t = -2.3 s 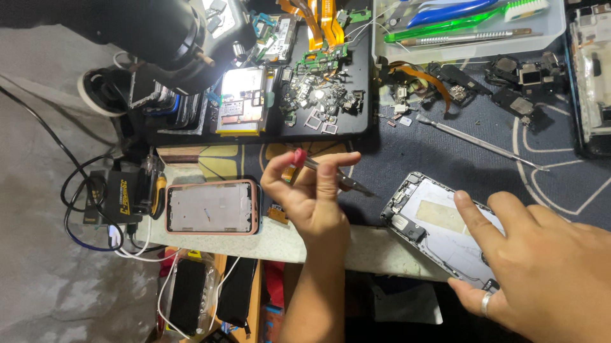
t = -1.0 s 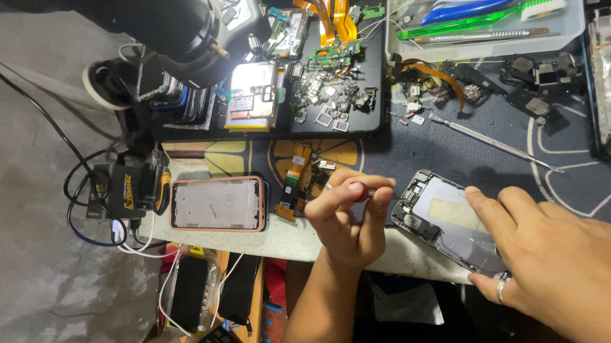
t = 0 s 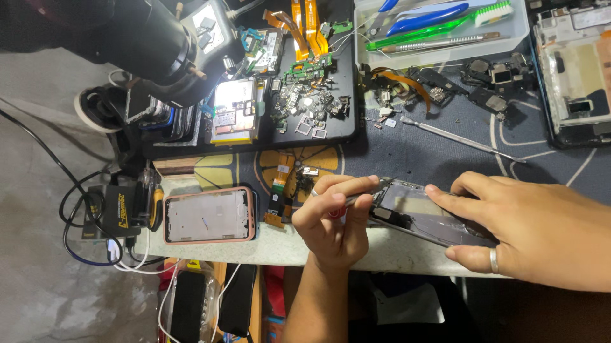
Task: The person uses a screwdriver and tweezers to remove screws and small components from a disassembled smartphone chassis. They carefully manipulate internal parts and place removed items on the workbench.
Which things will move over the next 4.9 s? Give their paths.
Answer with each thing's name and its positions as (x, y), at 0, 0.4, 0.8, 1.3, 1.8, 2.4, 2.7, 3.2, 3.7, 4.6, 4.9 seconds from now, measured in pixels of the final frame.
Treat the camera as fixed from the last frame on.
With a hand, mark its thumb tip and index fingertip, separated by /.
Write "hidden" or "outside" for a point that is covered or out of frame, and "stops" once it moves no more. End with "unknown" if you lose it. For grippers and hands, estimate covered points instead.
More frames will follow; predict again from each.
silver smartphone chassis: (434, 216) (435, 214) (432, 219) (426, 232) (420, 231) (416, 232) (417, 234) (418, 235) (417, 236) (416, 232) (408, 225)
red-capped precision screwdriver: (356, 199) (356, 200) (345, 198) (368, 203) (405, 220) (396, 223) (399, 222) (399, 224) (397, 224) (390, 218) (348, 202)
left hand: (369, 196)/(336, 196) (369, 196)/(338, 194) (360, 192)/(331, 190) (383, 196)/(361, 198) (420, 243)/(428, 251) (410, 246)/(412, 262) (410, 246)/(411, 264) (409, 253)/(408, 267) (409, 242)/(409, 264) (403, 248)/(392, 263) (353, 218)/(318, 230)
right hand: (456, 255)/(432, 188) (456, 251)/(433, 188) (455, 268)/(433, 189) (435, 280)/(427, 198) (452, 287)/(428, 199) (452, 293)/(427, 201) (449, 297)/(429, 204) (441, 294)/(430, 203) (440, 294)/(427, 202) (435, 290)/(430, 200) (435, 278)/(423, 196)

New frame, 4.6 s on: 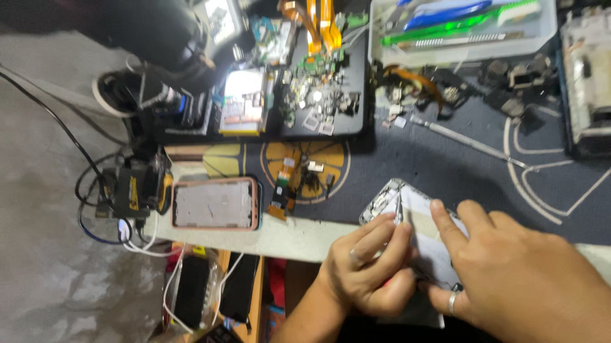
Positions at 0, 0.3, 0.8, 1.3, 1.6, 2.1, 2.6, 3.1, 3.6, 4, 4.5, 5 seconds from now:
silver smartphone chassis: (423, 236) (416, 229) (456, 249) (456, 249) (456, 249) (456, 249) (436, 239) (433, 241) (423, 251) stops
red-capped precision screwdriver: (398, 221) (356, 202) (432, 189) (498, 120) outside outside (442, 166) (426, 176) (427, 181) (425, 181) stops
thin metal pry tool: (472, 144) (472, 144) (472, 144) (472, 144) (495, 154) (445, 135) (324, 243) (366, 262) (388, 255) stops
left hand: (409, 251)/(398, 266) (360, 219)/(325, 228) (431, 210)/(401, 226) (470, 133)/(475, 114) (472, 149)/(468, 143) (425, 140)/(443, 131) (353, 223)/(342, 225) (379, 239)/(378, 232) (394, 241)/(393, 225) (395, 239)/(394, 225) stops
right hand: (439, 296)/(440, 205) (440, 284)/(432, 201) (470, 209)/(484, 170) (551, 136)/(545, 128) outside outside (422, 173)/(419, 164) (422, 194)/(420, 189) (414, 201)/(417, 196) stops

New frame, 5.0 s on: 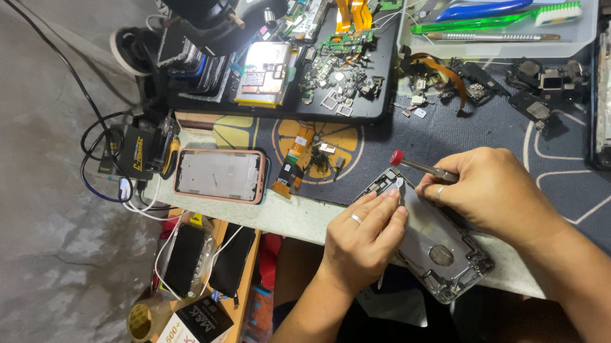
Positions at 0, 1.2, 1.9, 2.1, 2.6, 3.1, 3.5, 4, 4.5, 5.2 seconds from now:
thin metal pry tool: (390, 235) (387, 238) (333, 251) (332, 251) (345, 258) (363, 246) (363, 249) (362, 247) (338, 240) (328, 222)
left hand: (401, 219)/(402, 208) (401, 220)/(397, 214) (351, 224)/(344, 223) (353, 224)/(345, 226) (363, 233)/(361, 229) (373, 240)/(371, 234) (376, 238)/(372, 238) (373, 236)/(371, 231) (359, 219)/(352, 216) (353, 209)/(348, 205)

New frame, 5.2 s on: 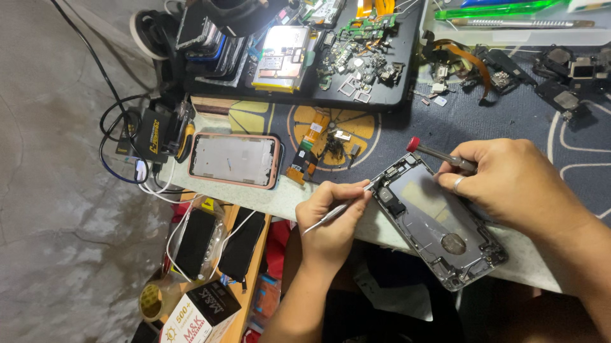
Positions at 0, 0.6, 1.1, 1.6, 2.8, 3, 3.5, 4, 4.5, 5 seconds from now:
thin metal pry tool: (343, 207) (375, 227) (381, 227) (385, 227) (386, 225) (392, 219) (395, 220) (387, 218) (372, 246) (367, 243)
left hand: (367, 195)/(362, 191) (384, 212)/(387, 206) (387, 213)/(391, 204) (394, 217)/(394, 209) (396, 213)/(396, 202) (401, 213)/(400, 200) (405, 213)/(404, 201) (402, 214)/(399, 204) (383, 225)/(385, 221) (378, 222)/(380, 216)

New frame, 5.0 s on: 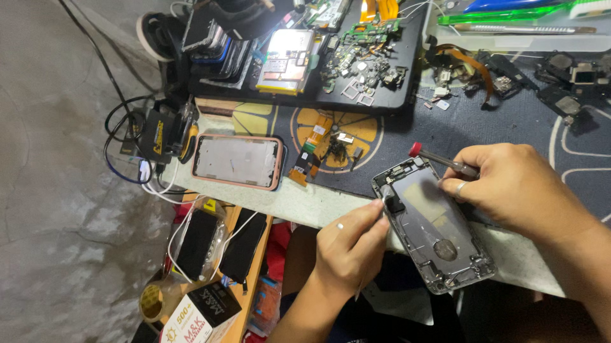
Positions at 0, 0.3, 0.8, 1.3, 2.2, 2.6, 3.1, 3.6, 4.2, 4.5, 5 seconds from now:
silver smartphone chassis: (433, 225) (431, 224) (428, 225) (423, 224) (426, 225) (429, 224) (430, 224) (433, 225) (416, 202) (413, 199) (415, 195)
red-capped precision screwdriver: (455, 166) (452, 164) (453, 166) (451, 167) (451, 169) (453, 168) (453, 169) (472, 167) (395, 221) (392, 217) (389, 223)
thin metal pry tool: (372, 246) (383, 268) (380, 267) (379, 263) (355, 247) (356, 242) (353, 243) (325, 199) (328, 194) (328, 198) (333, 202)
left hand: (383, 224)/(386, 218) (396, 253)/(397, 247) (393, 254)/(392, 245) (392, 248)/(390, 244) (373, 226)/(374, 223) (372, 225)/(372, 222) (376, 222)/(370, 223) (351, 191)/(321, 178) (353, 189)/(326, 187) (354, 192)/(328, 190) (359, 192)/(336, 195)
right hand: (442, 182)/(451, 180) (438, 182)/(452, 180) (437, 183)/(450, 182) (437, 185)/(450, 183) (442, 186)/(451, 185) (443, 186)/(451, 183) (440, 185)/(450, 183) (459, 176)/(456, 175) (393, 229)/(400, 206) (393, 221)/(387, 189) (397, 226)/(387, 196)

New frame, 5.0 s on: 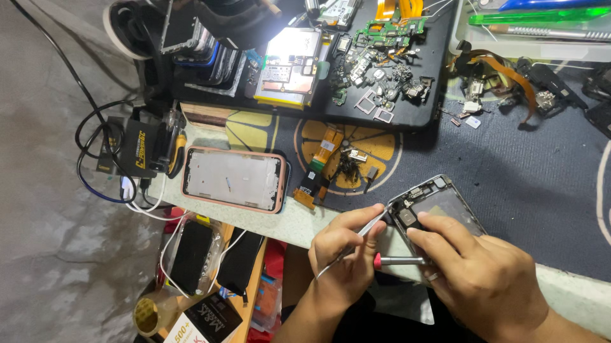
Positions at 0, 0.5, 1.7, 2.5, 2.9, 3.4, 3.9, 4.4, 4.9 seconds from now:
red-capped precision screwdriver: (415, 260) (417, 262) (418, 263) (423, 259) (425, 257) (428, 251) (425, 237) (420, 242) (419, 250)
thin metal pry tool: (353, 241) (353, 242) (345, 238) (340, 215) (342, 217) (338, 228) (339, 228) (341, 234) (348, 236)
left hand: (382, 228)/(357, 233) (382, 227)/(356, 233) (372, 233)/(343, 232) (366, 209)/(339, 209) (365, 212)/(338, 211) (364, 224)/(336, 222) (365, 222)/(337, 223) (370, 229)/(342, 227) (377, 228)/(357, 228)
right hand: (423, 262)/(414, 230) (423, 259)/(416, 232) (425, 267)/(418, 234) (414, 263)/(417, 225) (426, 268)/(426, 219) (437, 258)/(428, 222) (425, 252)/(427, 225) (429, 256)/(419, 230) (439, 266)/(420, 238)

